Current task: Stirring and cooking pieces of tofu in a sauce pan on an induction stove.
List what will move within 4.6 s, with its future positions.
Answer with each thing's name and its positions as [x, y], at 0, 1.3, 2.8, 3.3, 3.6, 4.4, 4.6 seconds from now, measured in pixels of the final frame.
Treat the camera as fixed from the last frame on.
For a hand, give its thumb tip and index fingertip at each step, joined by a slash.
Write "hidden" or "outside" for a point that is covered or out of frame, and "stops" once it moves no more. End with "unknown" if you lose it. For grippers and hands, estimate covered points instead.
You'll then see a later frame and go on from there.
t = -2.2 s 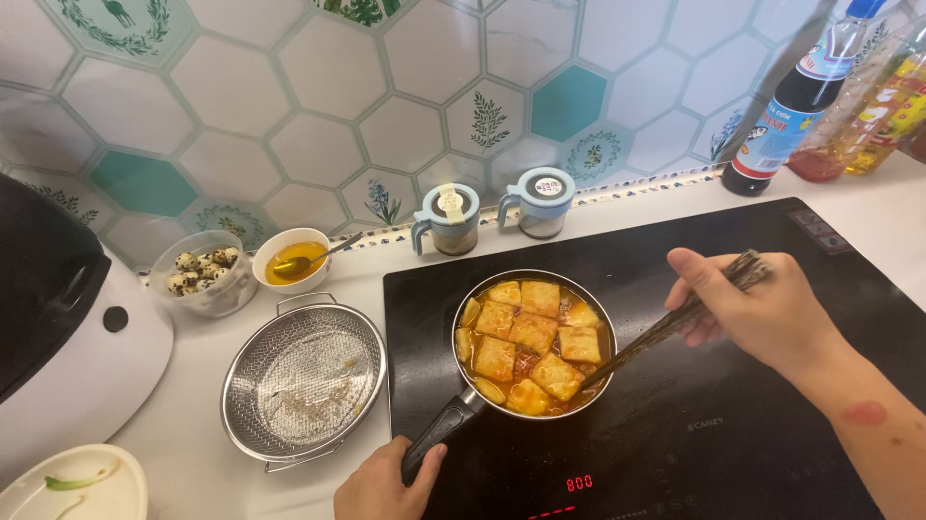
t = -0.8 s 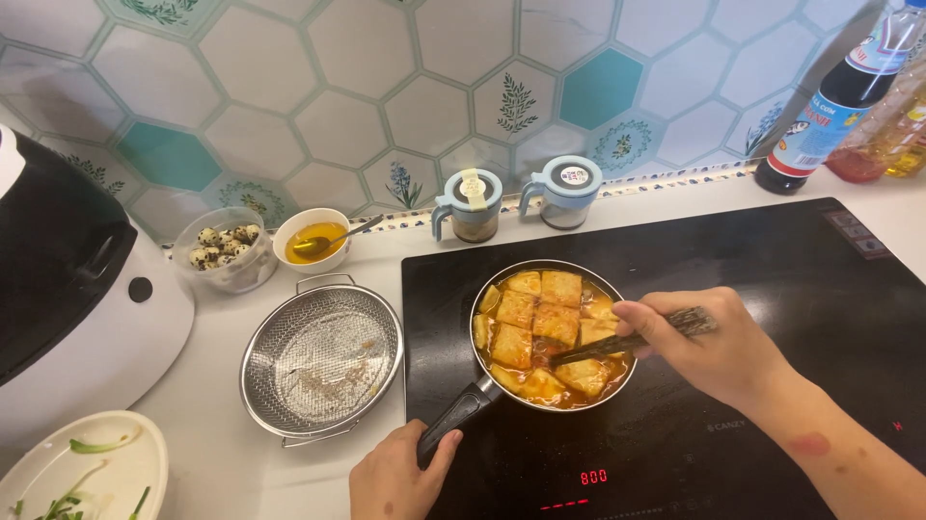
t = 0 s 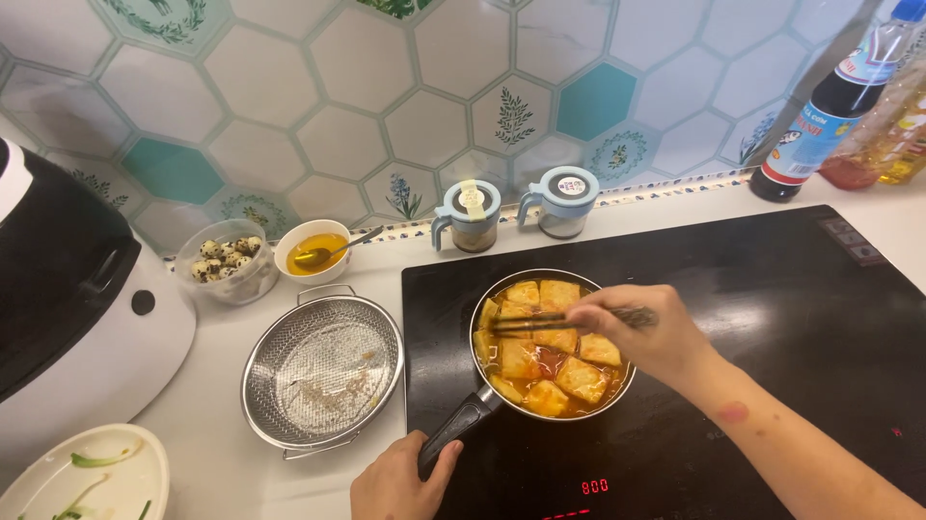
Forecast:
dark wooden chopsticks: [570, 321] [641, 300] [693, 326] [678, 337] [686, 338] [649, 352] [646, 348]
right hand: [579, 315]/[572, 309] [646, 294]/[642, 300] [690, 273]/[691, 311] [679, 302]/[669, 321] [679, 295]/[678, 322] [649, 326]/[646, 341] [649, 324]/[640, 336]

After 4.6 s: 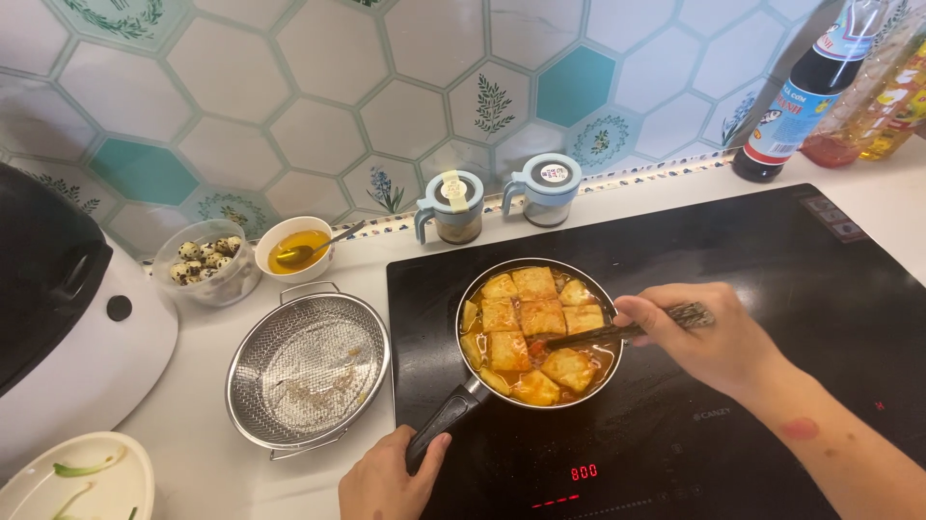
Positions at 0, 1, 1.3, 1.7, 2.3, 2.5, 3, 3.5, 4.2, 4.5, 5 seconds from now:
dark wooden chopsticks: [625, 329] [627, 322] [620, 334] [585, 332] [687, 317] [665, 326] [628, 326] [618, 318] [577, 302] [578, 288] [614, 286]
right hand: [627, 306]/[620, 318] [626, 295]/[620, 306] [623, 308]/[614, 315] [604, 322]/[592, 320] [696, 272]/[682, 286] [688, 273]/[680, 297] [665, 276]/[645, 303] [656, 279]/[636, 296] [600, 293]/[586, 293] [593, 293]/[587, 289] [622, 296]/[619, 284]

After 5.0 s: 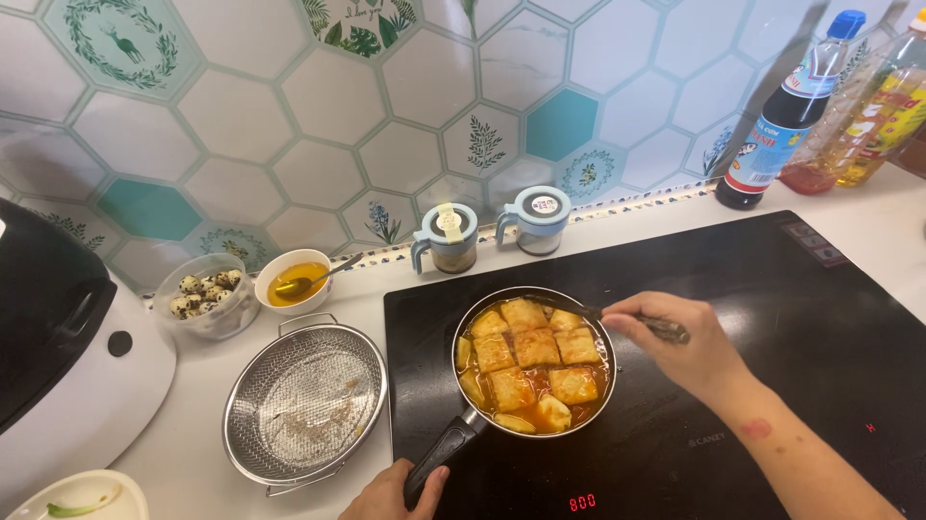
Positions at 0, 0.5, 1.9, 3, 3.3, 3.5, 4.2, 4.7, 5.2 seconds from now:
dark wooden chopsticks: [603, 315] [634, 324] [657, 330] [629, 359] [629, 357] [635, 350] [625, 350] [564, 349] [559, 359]
right hand: [611, 325]/[608, 313] [641, 318]/[641, 320] [669, 296]/[660, 307] [625, 326]/[622, 343] [625, 335]/[621, 347] [644, 323]/[636, 338] [636, 320]/[628, 335] [578, 330]/[569, 337] [574, 339]/[566, 349]

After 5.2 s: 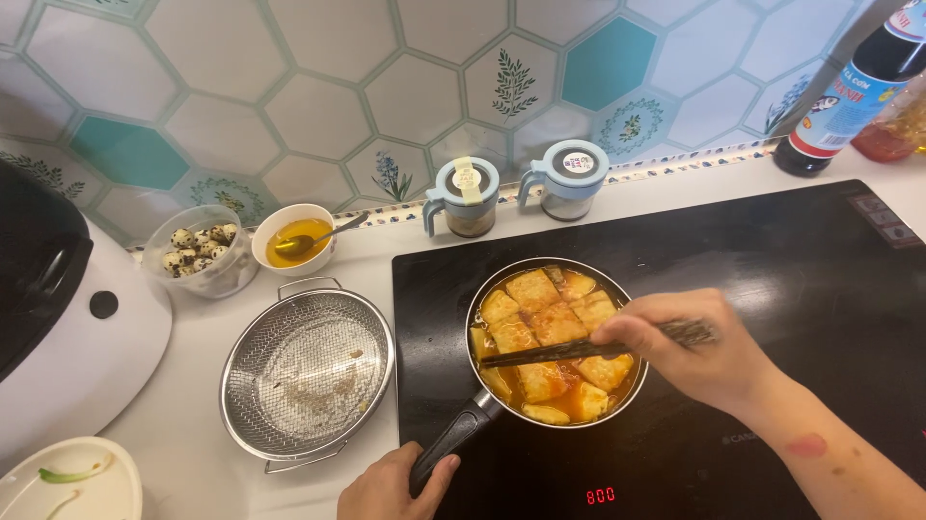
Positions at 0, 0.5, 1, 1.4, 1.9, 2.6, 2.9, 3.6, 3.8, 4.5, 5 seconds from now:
dark wooden chopsticks: [595, 347] [684, 359] [681, 349] [638, 289] [650, 296] [676, 365] [702, 344] [669, 337] [667, 305] [629, 329] [661, 347]
fried tofu pieces: [556, 334] [560, 335] [559, 334] [557, 336] [557, 338] [557, 344] [561, 343] [566, 346] [565, 348] [564, 350] [563, 357]
right hand: [616, 325]/[604, 335] [701, 335]/[687, 346] [701, 314]/[682, 331] [650, 286]/[640, 278] [656, 298]/[648, 288] [684, 343]/[674, 345] [724, 306]/[707, 325] [683, 319]/[667, 318] [693, 290]/[677, 287] [652, 332]/[635, 320] [697, 338]/[671, 332]

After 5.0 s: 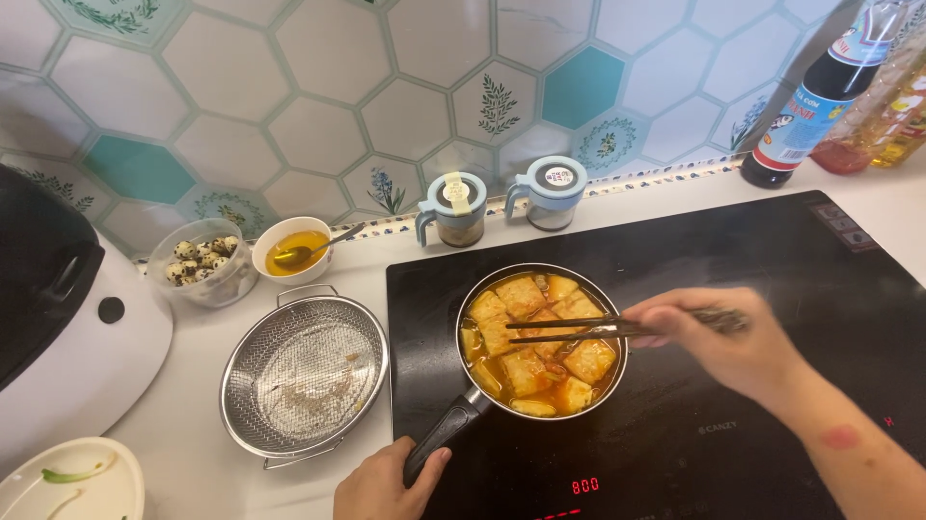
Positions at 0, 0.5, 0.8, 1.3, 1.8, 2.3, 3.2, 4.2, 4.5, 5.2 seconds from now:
dark wooden chopsticks: [625, 326] [656, 358] [669, 355] [671, 368] [651, 360] [667, 339] [726, 326] [599, 337] [652, 346] [658, 314]
left hand: [444, 454]/[412, 466] [445, 454]/[412, 473] [445, 455]/[414, 471] [444, 454]/[413, 473] [444, 454]/[414, 470] [442, 456]/[411, 478] outside/[565, 517] [443, 450]/[414, 452] [443, 449]/[412, 468] [441, 450]/[410, 463]
right hand: [654, 317]/[634, 314] [672, 330]/[653, 342] [693, 314]/[673, 335] [688, 338]/[674, 354] [645, 342]/[644, 348] [691, 308]/[672, 318] [751, 284]/[730, 306] [606, 333]/[597, 326] [662, 314]/[650, 326] [680, 289]/[670, 296]

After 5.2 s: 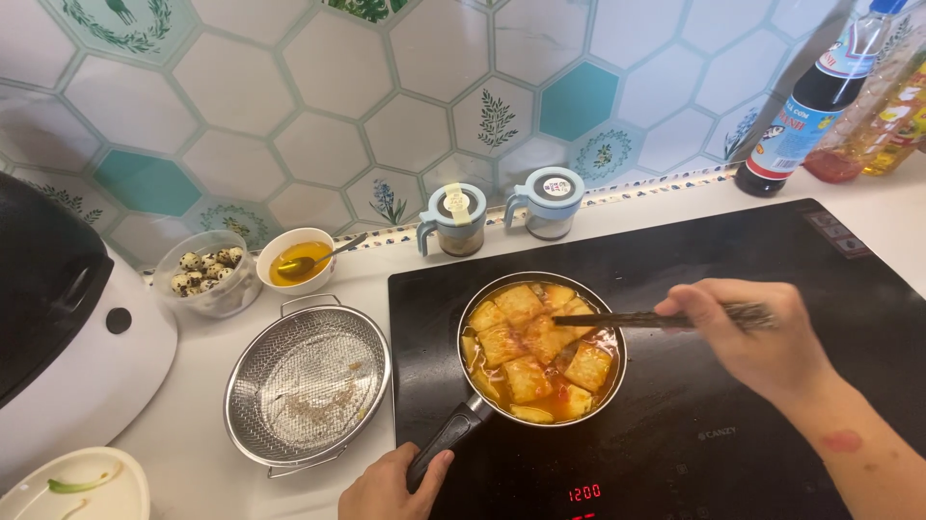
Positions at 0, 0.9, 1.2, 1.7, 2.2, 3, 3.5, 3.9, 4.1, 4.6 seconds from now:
dark wooden chopsticks: [658, 319] [643, 295] [644, 295] [620, 293] [616, 291] [599, 331] [642, 319] [614, 296] [624, 293] [594, 306]
right hand: [679, 295]/[670, 302] [643, 299]/[641, 290] [651, 289]/[647, 281] [641, 282]/[629, 281] [641, 282]/[625, 279] [628, 327]/[613, 325] [666, 308]/[653, 310] [639, 290]/[625, 287] [648, 283]/[633, 286] [621, 292]/[602, 294]

